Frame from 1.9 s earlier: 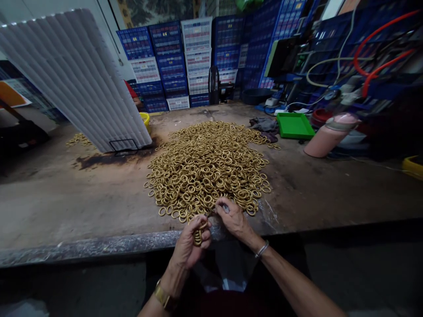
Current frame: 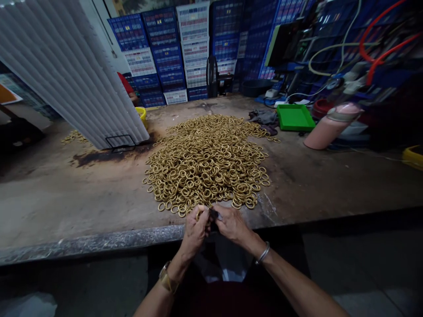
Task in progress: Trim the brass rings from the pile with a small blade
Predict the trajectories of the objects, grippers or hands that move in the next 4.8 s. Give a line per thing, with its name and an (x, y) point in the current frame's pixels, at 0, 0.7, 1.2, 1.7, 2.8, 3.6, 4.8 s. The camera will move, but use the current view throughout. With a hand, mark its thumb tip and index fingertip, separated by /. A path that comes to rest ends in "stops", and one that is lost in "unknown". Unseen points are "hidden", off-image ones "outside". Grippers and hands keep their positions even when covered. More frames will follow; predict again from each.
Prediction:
small dark trimming blade: (215, 215) (225, 206) (223, 204) (220, 210) (223, 203) (224, 206) (209, 200)
handful of brass rings: (200, 216) (200, 218) (203, 227) (203, 225) (199, 218) (202, 226) hidden
right hand: (217, 216)/(213, 217) (217, 204)/(217, 209) (212, 208)/(213, 213) (214, 210)/(213, 209) (212, 204)/(214, 211) (215, 207)/(215, 213) (216, 205)/(207, 197)

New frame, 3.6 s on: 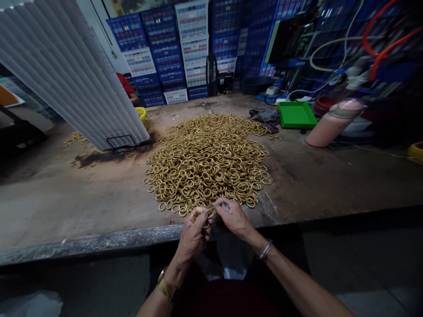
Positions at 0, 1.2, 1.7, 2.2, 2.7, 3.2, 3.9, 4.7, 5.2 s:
small dark trimming blade: (224, 205) (209, 199) (213, 197) (221, 201) (234, 200) (232, 201) (217, 214) (223, 197) (217, 185)
handful of brass rings: hidden hidden hidden hidden (221, 207) (220, 210) (208, 214) (211, 215) (204, 225)
right hand: (215, 206)/(216, 212) (216, 204)/(207, 196) (216, 200)/(209, 196) (214, 199)/(212, 203) (223, 203)/(225, 207) (220, 202)/(223, 208) (221, 218)/(216, 219) (224, 201)/(221, 199) (218, 188)/(218, 189)

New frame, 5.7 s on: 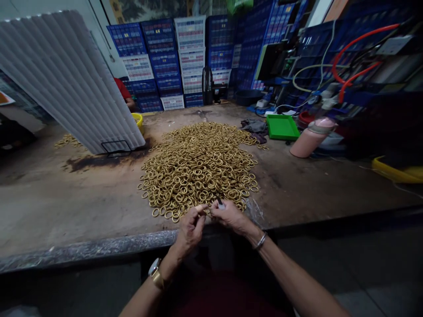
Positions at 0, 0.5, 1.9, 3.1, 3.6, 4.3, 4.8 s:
small dark trimming blade: (220, 203) (219, 212) (206, 195) (214, 207) (213, 209) (206, 218) (210, 208)
handful of brass rings: (202, 215) (201, 222) (190, 240) (193, 220) (199, 224) (195, 223) (195, 230)
left hand: (204, 216)/(207, 207) (205, 222)/(209, 221) (194, 221)/(197, 226) (201, 213)/(203, 218) (202, 216)/(203, 223) (198, 215)/(200, 221) (199, 222)/(200, 229)
right hand: (211, 211)/(214, 212) (207, 214)/(211, 218) (206, 199)/(205, 198) (203, 209)/(206, 210) (203, 210)/(206, 216) (209, 222)/(206, 223) (210, 211)/(208, 209)

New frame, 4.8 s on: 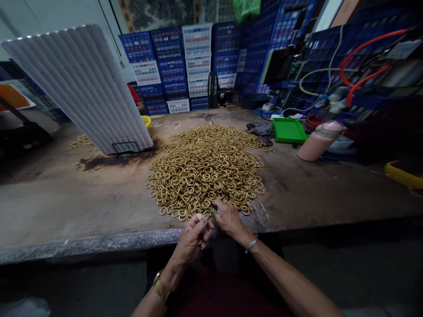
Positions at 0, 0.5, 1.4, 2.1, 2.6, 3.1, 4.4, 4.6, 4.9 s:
small dark trimming blade: (215, 208) (207, 201) (218, 207) (215, 216) (210, 221) (203, 199) (218, 206) (214, 209) (217, 203)
handful of brass rings: (202, 227) (194, 234) (202, 223) (201, 224) (199, 225) (190, 239) (198, 217) stops
left hand: (206, 220)/(206, 227) (195, 215)/(199, 221) (208, 217)/(208, 219) (204, 217)/(205, 222) (204, 220)/(203, 228) (193, 220)/(196, 223) (200, 206)/(202, 211) stops
right hand: (215, 211)/(214, 209) (210, 205)/(209, 203) (208, 209)/(210, 213) (211, 216)/(211, 221) (214, 224)/(210, 225) (202, 203)/(204, 201) (208, 208)/(209, 209) (207, 210)/(206, 209) (213, 204)/(211, 205)

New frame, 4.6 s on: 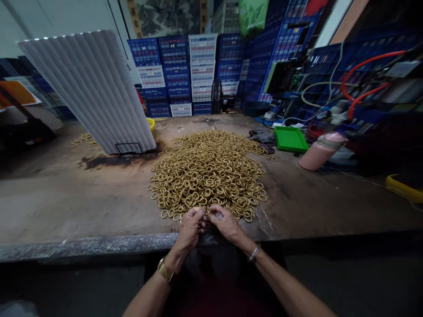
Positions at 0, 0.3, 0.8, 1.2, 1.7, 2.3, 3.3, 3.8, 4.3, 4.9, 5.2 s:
small dark trimming blade: (217, 215) (220, 208) (216, 217) (218, 219) (223, 215) (220, 211) (223, 208) (214, 219) (224, 208) (219, 212) (219, 212)
handful of brass rings: (201, 221) (200, 223) (199, 227) (201, 229) (204, 223) (202, 220) (205, 228) (203, 224) (201, 230) (200, 234) (201, 234)
left hand: (205, 209)/(204, 214) (205, 210)/(203, 213) (203, 210)/(203, 213) (207, 211)/(207, 215) (209, 213)/(207, 212) (211, 213)/(208, 216) (210, 214)/(209, 220) (209, 215)/(209, 221) (205, 210)/(206, 217) (206, 218)/(203, 222) (208, 220)/(204, 224)
right hand: (210, 215)/(209, 214) (216, 209)/(214, 210) (210, 218)/(206, 214) (213, 219)/(209, 218) (215, 214)/(213, 216) (213, 210)/(212, 211) (213, 208)/(213, 214) (216, 222)/(213, 225) (214, 208)/(213, 214) (209, 216)/(209, 216) (210, 216)/(208, 215)

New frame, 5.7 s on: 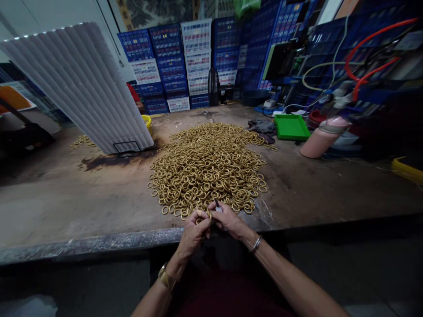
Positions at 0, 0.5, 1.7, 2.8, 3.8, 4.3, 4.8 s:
small dark trimming blade: (217, 206) (220, 211) (225, 219) (215, 228) (225, 210) (226, 216) (226, 218)
handful of brass rings: (200, 223) (203, 231) (210, 240) (204, 240) (200, 239) (204, 228) (208, 230)
left hand: (212, 218)/(207, 220) (209, 214)/(207, 218) (212, 226)/(211, 231) (205, 224)/(205, 230) (200, 220)/(203, 226) (209, 220)/(210, 223) (215, 224)/(217, 228)
right hand: (209, 213)/(210, 210) (213, 213)/(210, 213) (216, 219)/(214, 223) (220, 231)/(214, 231) (216, 210)/(216, 213) (215, 216)/(215, 221) (216, 217)/(217, 223)

